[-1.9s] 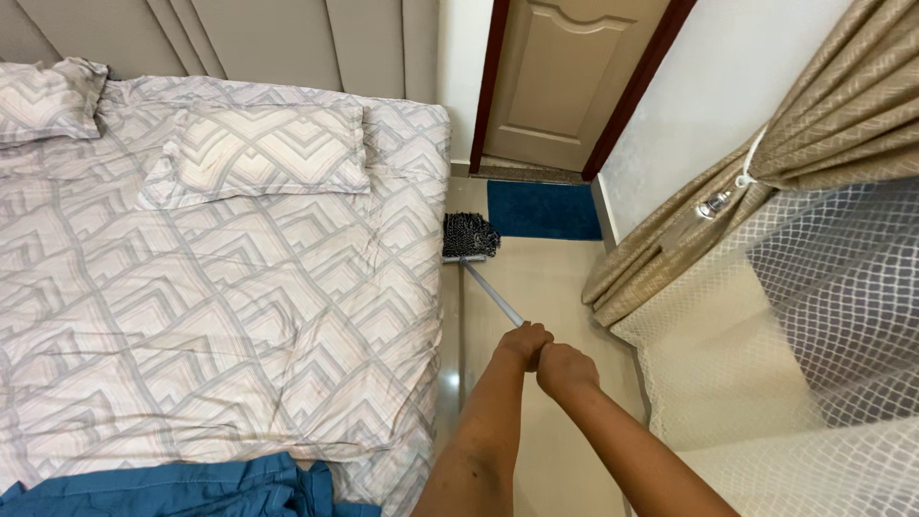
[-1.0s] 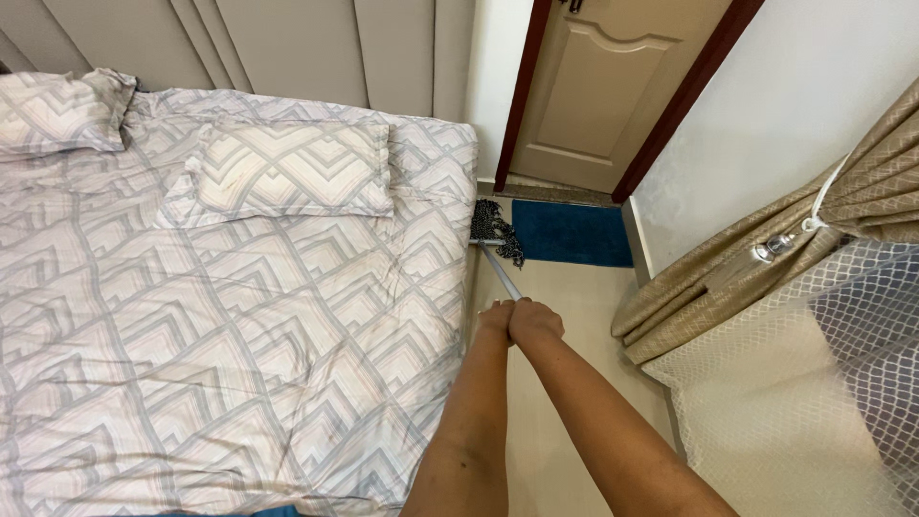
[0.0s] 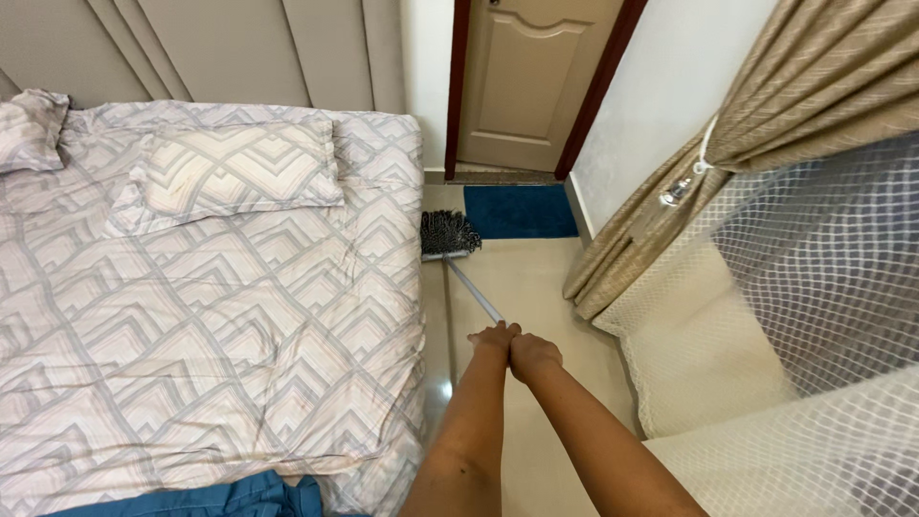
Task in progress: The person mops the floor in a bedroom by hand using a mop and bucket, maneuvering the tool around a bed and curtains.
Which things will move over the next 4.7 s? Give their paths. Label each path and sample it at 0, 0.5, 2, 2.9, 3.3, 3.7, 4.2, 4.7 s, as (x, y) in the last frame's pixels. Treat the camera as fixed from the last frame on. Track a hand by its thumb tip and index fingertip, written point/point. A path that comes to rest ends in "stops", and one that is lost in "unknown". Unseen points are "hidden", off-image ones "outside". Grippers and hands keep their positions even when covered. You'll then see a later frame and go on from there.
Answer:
string mop with grey handle: (467, 283) (486, 365) (510, 361) (547, 492) (508, 385) (462, 291) (448, 338) (454, 338)
left hand: (510, 361)/(514, 333) (550, 448)/(553, 418) (593, 448)/(589, 442) (704, 508)/(675, 483) (659, 367)/(643, 354) (583, 278)/(571, 275) (508, 345)/(507, 335) (490, 326)/(495, 322)
right hand: (521, 362)/(523, 357) (575, 467)/(572, 464) (616, 483)/(604, 467) outside (703, 400)/(692, 390) (579, 309)/(596, 292) (512, 365)/(522, 357) (479, 360)/(485, 335)

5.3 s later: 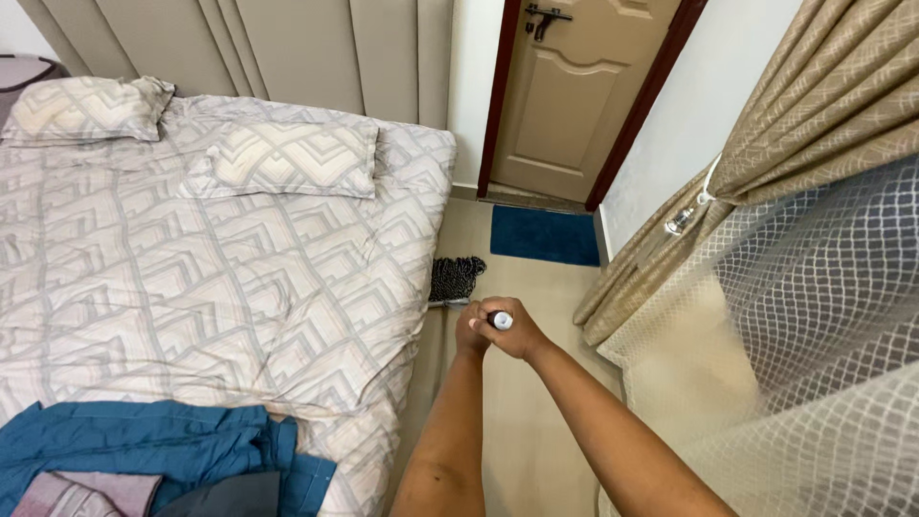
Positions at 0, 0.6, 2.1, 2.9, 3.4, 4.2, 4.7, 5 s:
string mop with grey handle: (458, 299) (478, 278) (582, 294) (479, 272) (504, 303) (631, 350) (650, 368) (638, 370)
left hand: (496, 312)/(488, 314) (512, 276)/(505, 283) (652, 311)/(645, 306) (536, 265)/(533, 264) (547, 287)/(542, 288) (677, 337)/(663, 334) (736, 380)/(718, 373) (728, 372)/(711, 367)
right hand: (472, 325)/(487, 327) (503, 272)/(515, 272) (701, 275)/(711, 288) (578, 227)/(584, 230) (587, 250)/(601, 260) (728, 313)/(748, 328) (817, 355)/(826, 366) (813, 331)/(828, 351)

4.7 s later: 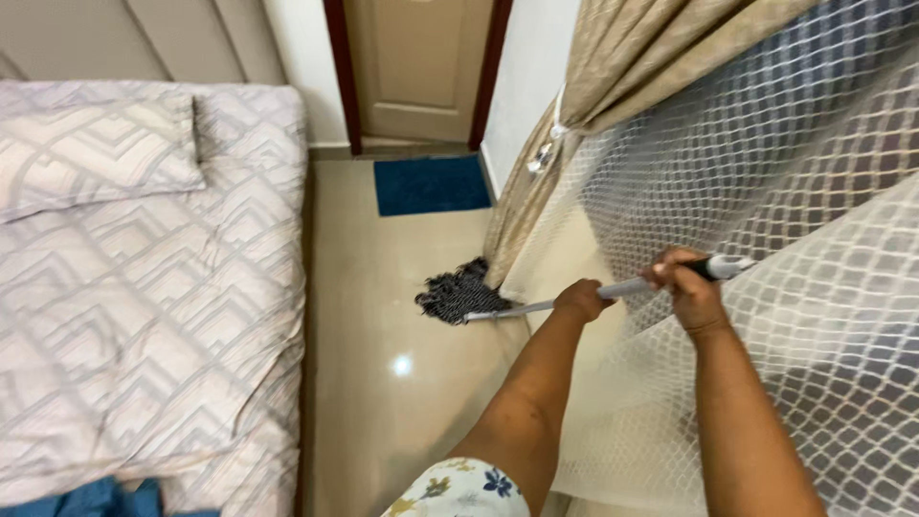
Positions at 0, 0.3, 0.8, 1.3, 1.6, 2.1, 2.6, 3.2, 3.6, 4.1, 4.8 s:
string mop with grey handle: (531, 307) (513, 314) (460, 290) (427, 230) (393, 239) (432, 267) (492, 259) (503, 294) (472, 303) (389, 309) (334, 363)
left hand: (616, 301)/(603, 297) (601, 298)/(589, 294) (538, 213)/(527, 220) (576, 164)/(553, 162) (489, 182)/(452, 181) (489, 247)/(468, 239) (552, 270)/(541, 257) (579, 310)/(572, 304) (566, 313)/(554, 309) (481, 312)/(467, 306) (425, 327)/(417, 325)
right hand: (661, 272)/(669, 281) (649, 251)/(662, 268) (539, 127)/(560, 120) outside/(696, 36) (559, 121)/(565, 142) (498, 265)/(520, 271) (554, 281)/(566, 292) (600, 300)/(602, 309) (605, 308)/(600, 319) (512, 318)/(510, 325) (440, 329)/(445, 337)

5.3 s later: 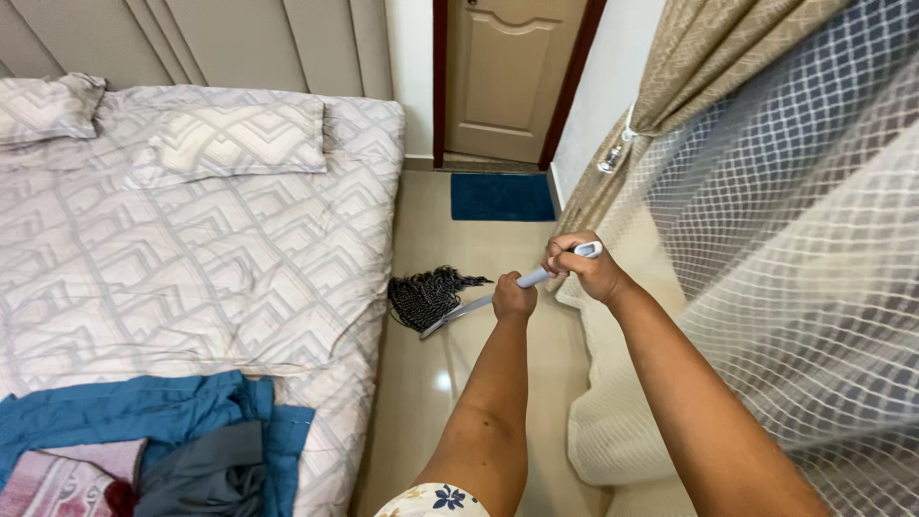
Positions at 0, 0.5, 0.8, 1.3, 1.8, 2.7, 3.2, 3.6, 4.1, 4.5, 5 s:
string mop with grey handle: (475, 304) (543, 326) (562, 329) (565, 350) (555, 309) (557, 310) (569, 323) (566, 349) (518, 348) (461, 357) (411, 388)
left hand: (527, 285)/(524, 283) (599, 301)/(589, 300) (627, 316)/(615, 313) (646, 331)/(633, 333) (619, 256)/(618, 273) (611, 327)/(597, 314) (622, 343)/(606, 329) (654, 363)/(629, 353) (623, 366)/(593, 354) (562, 347)/(536, 343) (506, 333)/(482, 337)
right hand: (558, 263)/(567, 273) (623, 287)/(631, 299) (667, 305)/(676, 317) (676, 316)/(680, 330) (675, 244)/(687, 263) (621, 317)/(629, 331) (625, 326)/(637, 340) (665, 350)/(669, 364) (647, 357)/(650, 371) (574, 336)/(578, 347) (507, 321)/(518, 336)

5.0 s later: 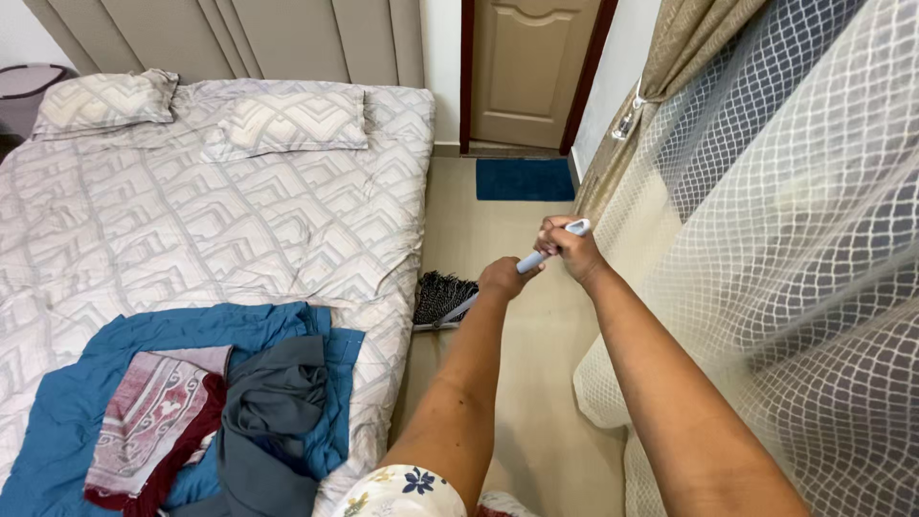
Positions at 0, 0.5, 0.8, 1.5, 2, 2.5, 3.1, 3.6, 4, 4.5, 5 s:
string mop with grey handle: (464, 306) (518, 323) (574, 326) (631, 360) (597, 364) (525, 358) (443, 381) (424, 400) (455, 402) (545, 387) (651, 412)
left hand: (544, 268)/(522, 276) (558, 280)/(544, 288) (620, 291)/(605, 291) (709, 352)/(693, 349) (701, 370)/(683, 366) (613, 343)/(600, 340) (523, 319)/(513, 323) (488, 337)/(483, 340) (510, 347)/(508, 351) (604, 351)/(599, 359) (725, 418)/(718, 413)
right hand: (547, 235)/(556, 246) (570, 268)/(583, 274) (633, 298)/(651, 299) (760, 338)/(777, 353) (777, 357)/(784, 370) (651, 329)/(656, 339) (534, 296)/(540, 301) (501, 322)/(505, 326) (528, 338)/(549, 353) (634, 392)/(653, 406) (799, 453)/(820, 471)

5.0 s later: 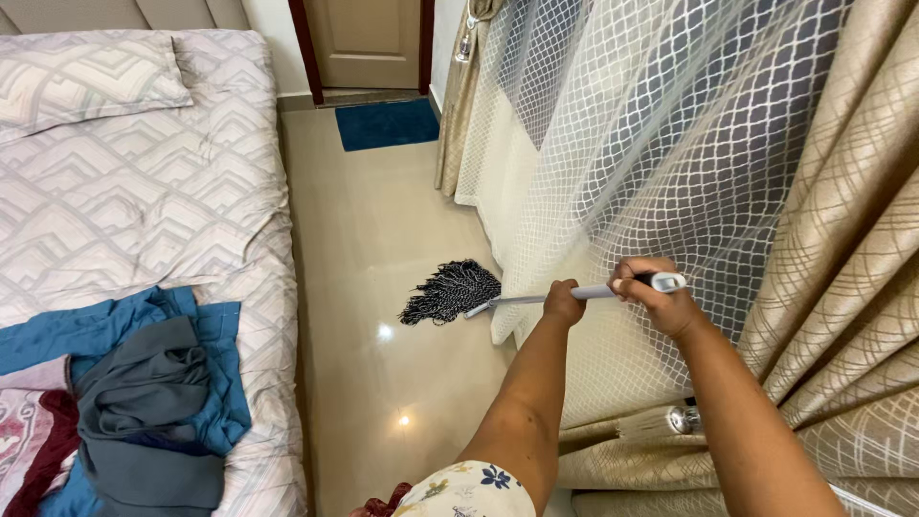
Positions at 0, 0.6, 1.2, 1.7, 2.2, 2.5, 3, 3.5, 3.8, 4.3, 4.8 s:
string mop with grey handle: (523, 299) (530, 324) (462, 339) (374, 338) (327, 354) (328, 370) (375, 372) (473, 358) (527, 368) (539, 397) (499, 382)
left hand: (583, 295)/(578, 293) (611, 316)/(601, 314) (555, 334)/(541, 327) (468, 311)/(460, 309) (423, 310)/(417, 307) (412, 317)/(409, 314) (447, 318)/(443, 320) (541, 326)/(537, 325) (597, 346)/(593, 347) (636, 392)/(632, 384) (612, 324)/(603, 325)
right hand: (615, 287)/(629, 297) (675, 303)/(682, 309) (643, 314)/(645, 324) (518, 278)/(523, 288) (442, 264)/(448, 273) (420, 285)/(434, 295) (449, 312)/(466, 325) (560, 333)/(581, 350) (633, 373)/(641, 384) (714, 396)/(721, 407) (708, 291)/(731, 348)

